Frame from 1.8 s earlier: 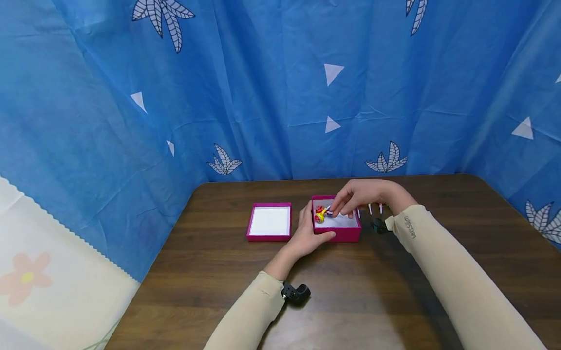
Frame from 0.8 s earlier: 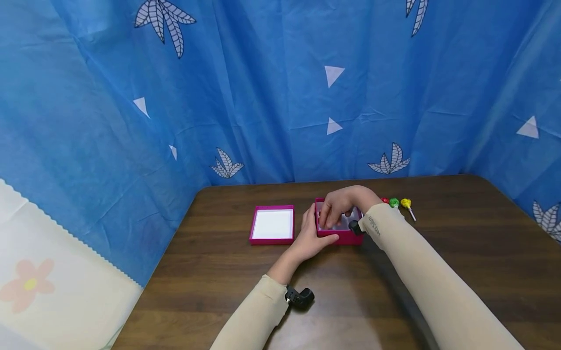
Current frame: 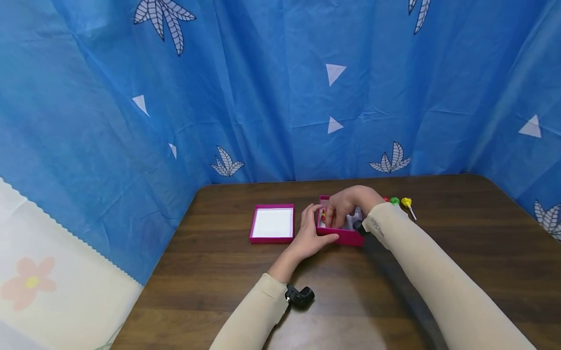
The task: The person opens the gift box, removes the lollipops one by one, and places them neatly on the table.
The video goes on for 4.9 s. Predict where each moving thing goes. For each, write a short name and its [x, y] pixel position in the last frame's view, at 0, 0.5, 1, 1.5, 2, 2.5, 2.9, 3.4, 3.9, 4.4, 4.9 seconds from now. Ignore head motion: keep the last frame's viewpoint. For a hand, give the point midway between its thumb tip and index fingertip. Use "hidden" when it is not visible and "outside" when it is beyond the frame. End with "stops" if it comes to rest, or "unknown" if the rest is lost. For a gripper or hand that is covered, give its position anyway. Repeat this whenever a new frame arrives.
pink lollipop: hidden hidden hidden [334, 228] [336, 204] [362, 185] [388, 185] [413, 210] [419, 224] [423, 233] [422, 234]
right hand: [332, 232] [338, 234] [338, 235] [333, 230] [335, 203] [361, 183] [389, 182] [411, 208] [418, 221] [422, 228] [420, 230]

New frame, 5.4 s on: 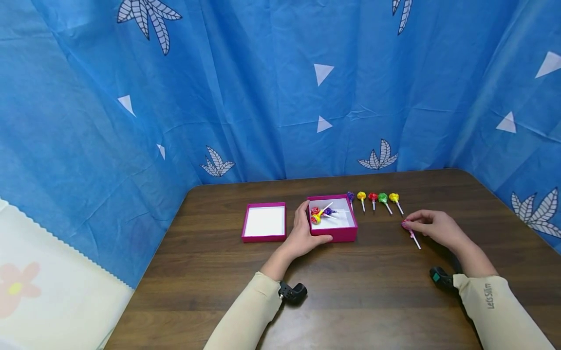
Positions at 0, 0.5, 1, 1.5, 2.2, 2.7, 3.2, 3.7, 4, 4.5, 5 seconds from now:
right hand: [407, 224] [409, 222] [406, 205] [363, 188] [325, 205] [317, 214] [314, 220] [315, 223] [315, 224] [315, 221] [319, 207]

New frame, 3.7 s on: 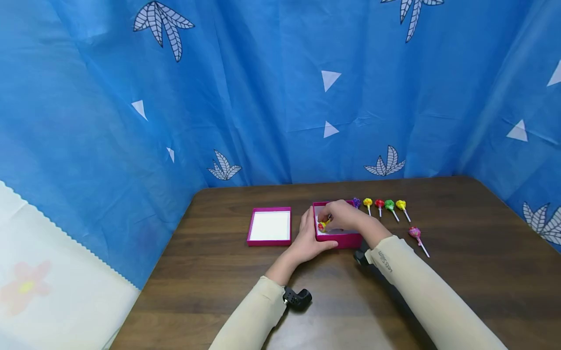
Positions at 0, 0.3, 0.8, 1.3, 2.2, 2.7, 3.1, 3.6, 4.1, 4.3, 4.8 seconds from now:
yellow lollipop: [323, 226] [324, 225] [323, 223] [324, 212] [351, 202] [377, 210] [390, 217] [395, 223] [396, 226] stops
right hand: [321, 228] [320, 229] [321, 226] [325, 212] [350, 201] [377, 210] [391, 215] [396, 223] [398, 225] [398, 227] [399, 230]

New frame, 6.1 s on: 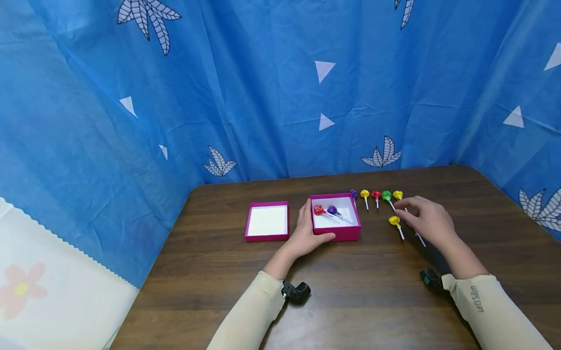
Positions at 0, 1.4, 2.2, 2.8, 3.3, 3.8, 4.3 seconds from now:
right hand: [398, 210] [324, 202] [320, 209] [318, 213] [317, 214] [316, 214] [317, 209]

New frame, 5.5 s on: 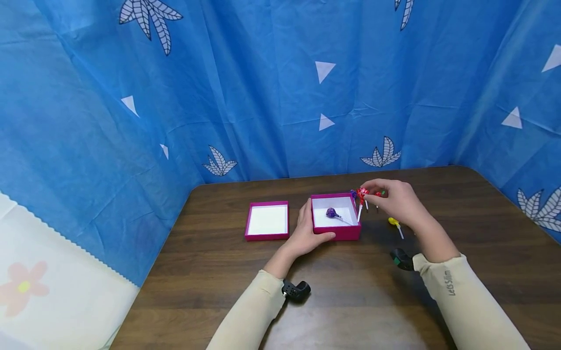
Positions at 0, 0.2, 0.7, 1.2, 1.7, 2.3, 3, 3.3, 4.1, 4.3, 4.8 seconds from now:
red lollipop: [362, 196] [369, 200] [379, 210] [383, 220] stops
right hand: [365, 195] [371, 199] [381, 208] [382, 218] [383, 223] [384, 221] [384, 211] [373, 204] [340, 200] [337, 202] [332, 209]

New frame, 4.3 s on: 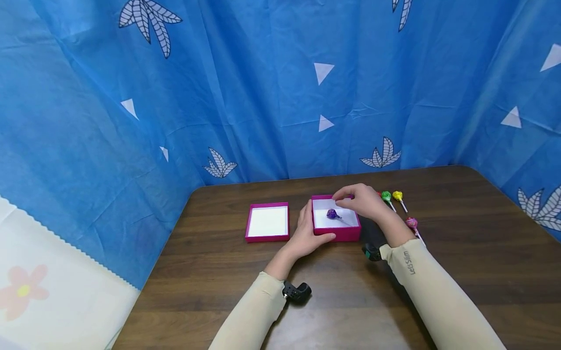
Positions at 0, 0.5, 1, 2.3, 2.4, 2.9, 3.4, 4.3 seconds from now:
purple lollipop: [333, 215] [332, 215] [332, 215] [330, 210] [331, 206] [346, 193] [368, 199] [369, 220]
right hand: [336, 202] [332, 209] [330, 211] [330, 208] [331, 204] [348, 189] [369, 195] [367, 215]

